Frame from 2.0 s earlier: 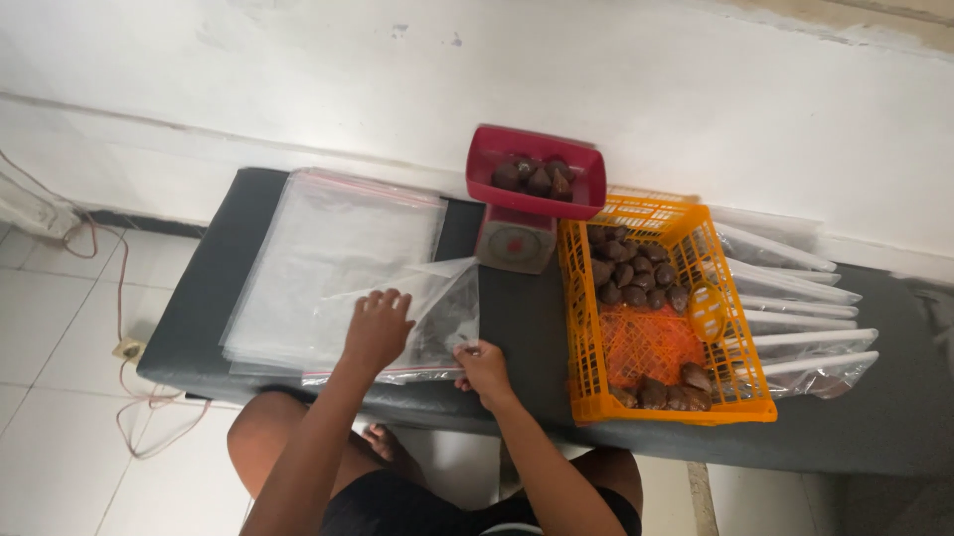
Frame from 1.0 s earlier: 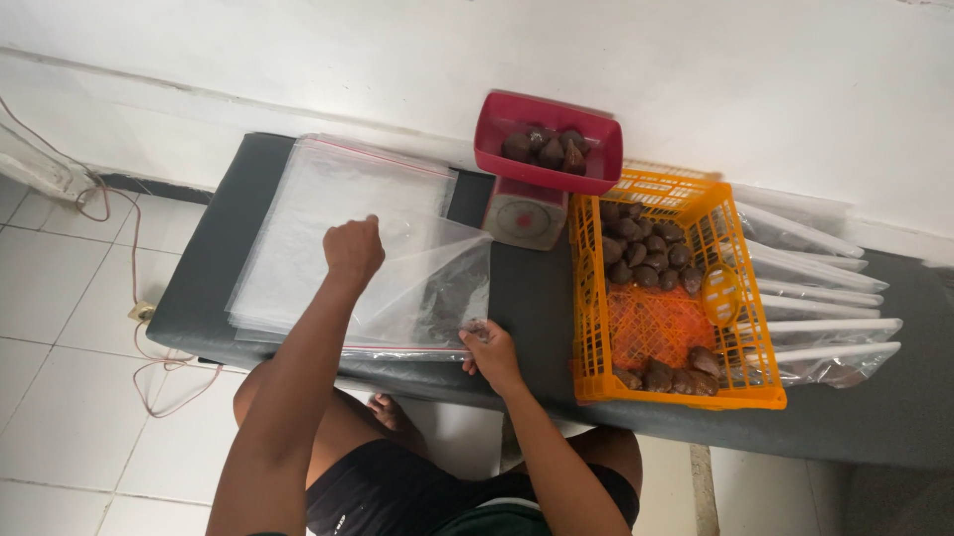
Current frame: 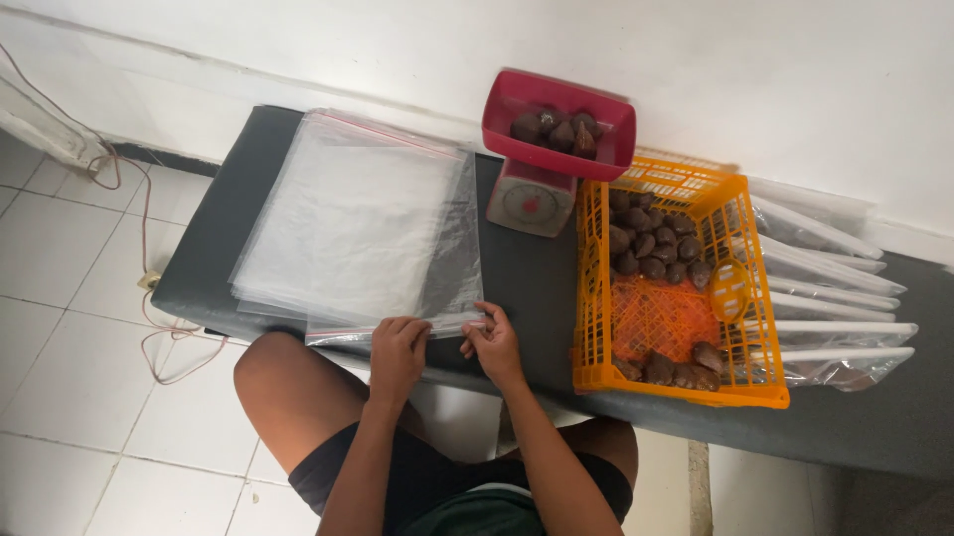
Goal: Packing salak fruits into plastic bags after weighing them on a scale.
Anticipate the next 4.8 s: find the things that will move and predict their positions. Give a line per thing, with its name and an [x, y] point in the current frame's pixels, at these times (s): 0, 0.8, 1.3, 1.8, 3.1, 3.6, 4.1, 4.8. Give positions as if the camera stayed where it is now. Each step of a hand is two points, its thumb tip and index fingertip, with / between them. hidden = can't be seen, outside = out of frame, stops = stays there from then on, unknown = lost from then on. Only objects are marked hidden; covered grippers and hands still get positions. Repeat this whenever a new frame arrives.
clear plastic zip bag: [400, 250] [397, 241] [402, 265] [409, 276] [410, 264] [420, 284] [417, 268] [424, 266]
left hand: [428, 327]/[430, 327] [318, 320]/[311, 319] [356, 328]/[354, 329] [320, 335]/[326, 332] [327, 328]/[324, 323] [343, 345]/[353, 352] [338, 332]/[338, 316] [357, 328]/[357, 321]
right hand: [465, 328]/[478, 303] [486, 303]/[489, 290] [483, 297]/[487, 286] [506, 304]/[506, 279] [506, 292]/[503, 286] [521, 304]/[519, 291] [514, 303]/[515, 282] [515, 297]/[517, 284]

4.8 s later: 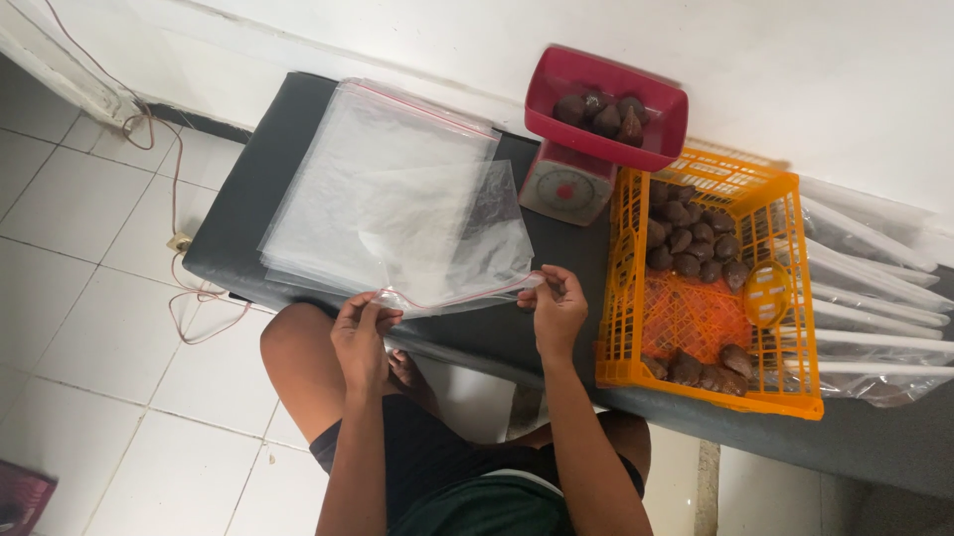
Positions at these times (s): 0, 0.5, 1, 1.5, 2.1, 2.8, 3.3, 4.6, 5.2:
clear plastic zip bag: [449, 246] [442, 271] [436, 252] [432, 261] [439, 272] [444, 266] [445, 267] [428, 275] [424, 255]
left hand: [378, 304]/[378, 296] [366, 326]/[349, 302] [345, 300]/[333, 293] [373, 304]/[357, 297] [361, 317]/[339, 300] [346, 300]/[326, 287] [353, 296]/[347, 289] [335, 301]/[329, 284] [333, 255]/[332, 241]
right hand: [540, 284]/[542, 270] [540, 308]/[544, 275] [541, 281]/[536, 269] [530, 286]/[538, 266] [524, 301]/[538, 264] [552, 280]/[549, 265] [555, 286]/[550, 273] [528, 300]/[527, 290] [524, 251]/[520, 238]

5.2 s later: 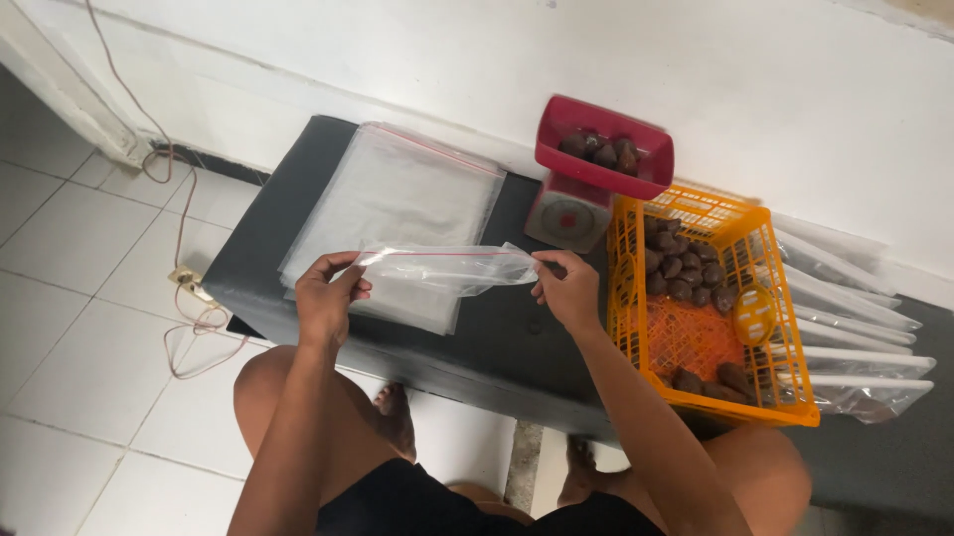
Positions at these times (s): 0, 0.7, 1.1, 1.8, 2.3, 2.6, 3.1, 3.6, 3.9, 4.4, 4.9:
clear plastic zip bag: [446, 270] [463, 249] [477, 240] [457, 216] [446, 243] [449, 273] [464, 249] [466, 246] [479, 240] [464, 242] [472, 237]
left hand: [360, 270]/[360, 257] [378, 265]/[365, 233] [381, 240]/[371, 227] [361, 253]/[353, 239] [372, 266]/[372, 259] [363, 275]/[369, 264] [396, 271]/[385, 247] [391, 246]/[386, 232] [405, 258]/[399, 234] [384, 250]/[380, 232] [398, 242]/[401, 236]
right hand: [539, 267]/[534, 255] [550, 265]/[559, 237] [572, 256]/[570, 237] [540, 249]/[543, 244] [518, 274]/[527, 257] [538, 279]/[539, 270] [546, 265]/[544, 249] [550, 266]/[547, 244] [568, 260]/[566, 241] [543, 265]/[544, 250] [547, 259]/[550, 247]

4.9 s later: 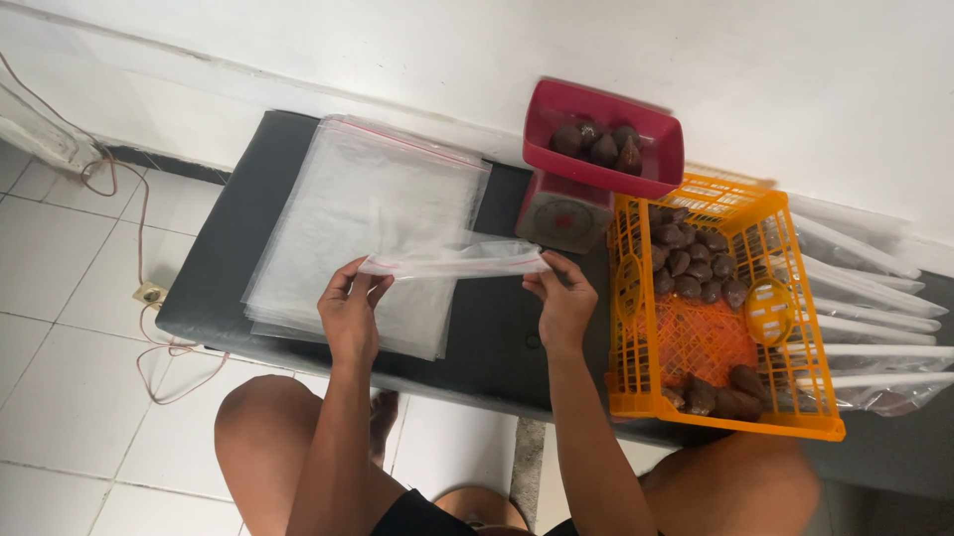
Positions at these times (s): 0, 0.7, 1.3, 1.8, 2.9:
clear plastic zip bag: [453, 255] [458, 261] [462, 277] [451, 257] [456, 276]
left hand: [368, 270]/[372, 261] [371, 298]/[370, 281] [380, 288]/[347, 264] [341, 266]/[336, 250] [369, 288]/[360, 270]
right hand: [541, 270]/[543, 257] [549, 287]/[548, 267] [549, 271]/[556, 257] [560, 277]/[554, 250] [550, 263]/[552, 254]

